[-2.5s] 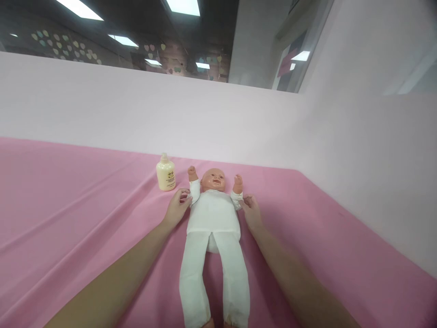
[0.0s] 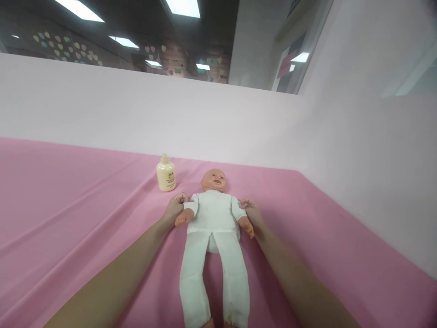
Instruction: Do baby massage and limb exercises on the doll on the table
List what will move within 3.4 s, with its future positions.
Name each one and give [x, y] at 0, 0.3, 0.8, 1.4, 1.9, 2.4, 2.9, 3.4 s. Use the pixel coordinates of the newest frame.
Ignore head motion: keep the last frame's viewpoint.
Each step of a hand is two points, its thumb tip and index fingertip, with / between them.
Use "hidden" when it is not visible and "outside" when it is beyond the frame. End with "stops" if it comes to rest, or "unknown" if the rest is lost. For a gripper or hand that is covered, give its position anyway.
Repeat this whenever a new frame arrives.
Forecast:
left hand: [191, 203]/[187, 202] [192, 203]/[193, 196] [194, 198]/[191, 188] [193, 199]/[191, 190] [195, 200]/[192, 190] [194, 202]/[190, 188] [192, 203]/[192, 198] [194, 199]/[191, 187]

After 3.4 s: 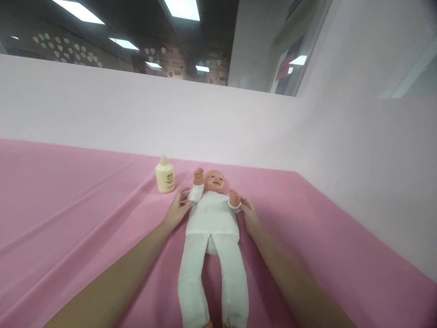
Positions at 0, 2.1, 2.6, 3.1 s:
left hand: [193, 200]/[190, 189] [189, 208]/[191, 200] [192, 200]/[189, 198] [192, 200]/[192, 193]

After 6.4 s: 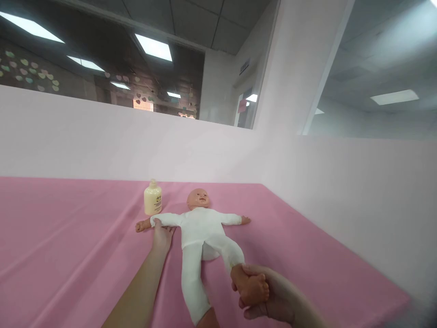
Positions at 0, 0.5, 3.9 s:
left hand: [157, 215]/[167, 211] [185, 219]/[183, 215] [186, 222]/[193, 213]
right hand: [242, 264]/[238, 284] [224, 227]/[217, 237] [229, 226]/[220, 242]

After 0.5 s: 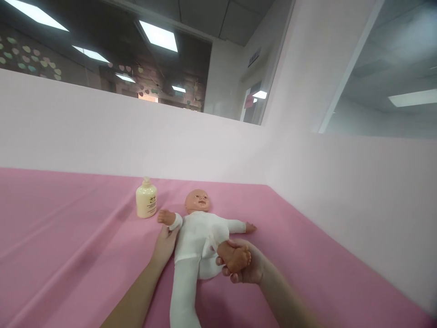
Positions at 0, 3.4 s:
left hand: [180, 224]/[179, 219] [181, 228]/[189, 218]

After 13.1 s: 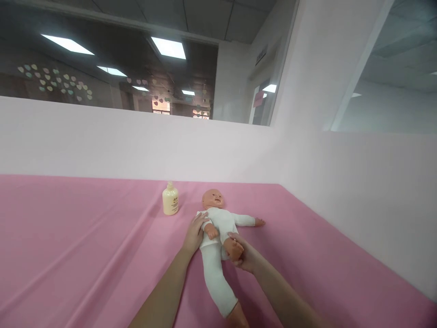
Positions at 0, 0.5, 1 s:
left hand: [201, 227]/[209, 220] [196, 220]/[189, 216] [196, 222]/[189, 222]

